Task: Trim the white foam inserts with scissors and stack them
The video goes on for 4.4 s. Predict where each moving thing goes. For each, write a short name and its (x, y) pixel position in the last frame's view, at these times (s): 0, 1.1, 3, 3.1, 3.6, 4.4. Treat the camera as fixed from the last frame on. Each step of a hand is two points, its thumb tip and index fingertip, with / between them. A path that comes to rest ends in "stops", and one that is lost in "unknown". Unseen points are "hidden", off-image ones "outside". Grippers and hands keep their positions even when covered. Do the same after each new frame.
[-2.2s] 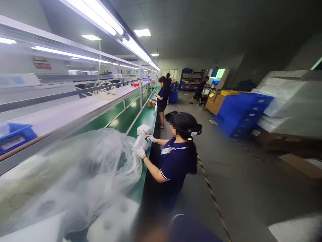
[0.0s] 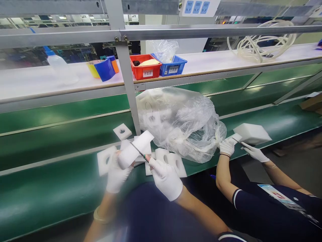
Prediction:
green-handled scissors: (144, 157) (141, 158) (155, 153) (153, 153) (140, 161) (185, 150)
white foam insert with hole: (136, 149) (132, 149) (117, 143) stops
small white foam insert with hole: (122, 131) (122, 131) hidden (116, 125) (78, 167) hidden
right hand: (154, 167)/(146, 154) (148, 169)/(139, 155) (159, 158)/(155, 153) (157, 158)/(153, 153) (146, 164)/(141, 161) (187, 154)/(182, 148)

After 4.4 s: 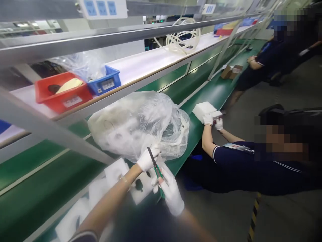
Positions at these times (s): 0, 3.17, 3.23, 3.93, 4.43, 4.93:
green-handled scissors: (157, 171) (178, 183) (180, 182) (140, 204) (136, 204) (134, 205)
white foam insert with hole: hidden (148, 210) (150, 208) (131, 188) (131, 194) (128, 195)
right hand: (160, 177)/(154, 169) (175, 197)/(170, 179) (175, 191)/(172, 178) (153, 215)/(144, 201) (148, 216)/(136, 205) (146, 217)/(137, 207)

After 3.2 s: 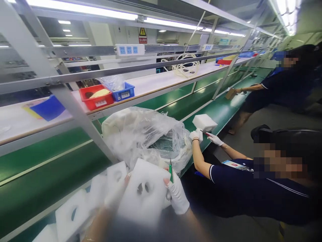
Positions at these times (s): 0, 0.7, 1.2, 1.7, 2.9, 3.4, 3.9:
green-handled scissors: (171, 173) (136, 182) (133, 184) (132, 186) (124, 189) (143, 182) (154, 173)
white foam insert with hole: (144, 192) (132, 173) (132, 176) (129, 176) (118, 179) outside outside
left hand: (127, 176)/(136, 176) (124, 189)/(115, 179) (119, 193)/(115, 182) (119, 193)/(115, 182) (111, 190)/(106, 182) outside unknown
right hand: (165, 176)/(165, 171) (145, 192)/(140, 181) (142, 196)/(133, 185) (140, 196)/(134, 188) (131, 198)/(124, 189) (144, 188)/(142, 178) (155, 179)/(154, 170)

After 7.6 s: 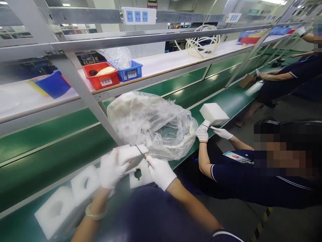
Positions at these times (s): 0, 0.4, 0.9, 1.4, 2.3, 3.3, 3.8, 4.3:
green-handled scissors: (143, 155) (141, 160) (150, 153) (145, 156) (134, 162) (131, 164) (142, 162) (139, 164)
white foam insert with hole: (132, 155) (127, 157) (117, 152) (145, 152) (128, 157) (121, 154) (46, 172) (38, 209)
left hand: (130, 161)/(121, 150) (124, 163)/(115, 155) (118, 158)/(105, 154) (139, 170)/(132, 156) (126, 169)/(117, 160) (118, 163)/(110, 156) (23, 193)/(1, 202) (65, 194)/(66, 192)
right hand: (151, 164)/(145, 156) (149, 168)/(142, 159) (154, 163)/(150, 150) (147, 169)/(151, 146) (147, 177)/(136, 161) (143, 178)/(131, 162) (148, 171)/(143, 160) (145, 170)/(138, 162)

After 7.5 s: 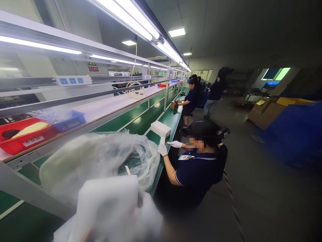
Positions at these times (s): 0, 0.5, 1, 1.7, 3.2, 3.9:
green-handled scissors: hidden hidden (135, 185) (103, 217) (92, 226) (111, 211)
white foam insert with hole: (108, 208) (106, 225) (110, 202) (82, 216) (81, 219) outside
right hand: (128, 208)/(125, 192) (129, 218)/(131, 203) (124, 213)/(130, 195) (117, 226)/(106, 210) (107, 235)/(94, 222) (122, 215)/(114, 208)

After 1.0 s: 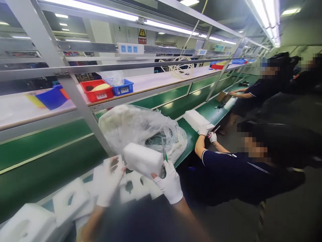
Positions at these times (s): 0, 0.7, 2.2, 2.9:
green-handled scissors: (165, 158) (140, 167) (130, 168) (141, 166)
white foam insert with hole: (143, 160) (125, 159) (124, 160) (62, 195)
left hand: (126, 167)/(120, 159) (123, 172)/(112, 163) (117, 171)/(111, 162) (52, 205)/(42, 210)
right hand: (153, 173)/(159, 163) (148, 178)/(144, 163) (139, 180)/(131, 167) (149, 173)/(144, 166)

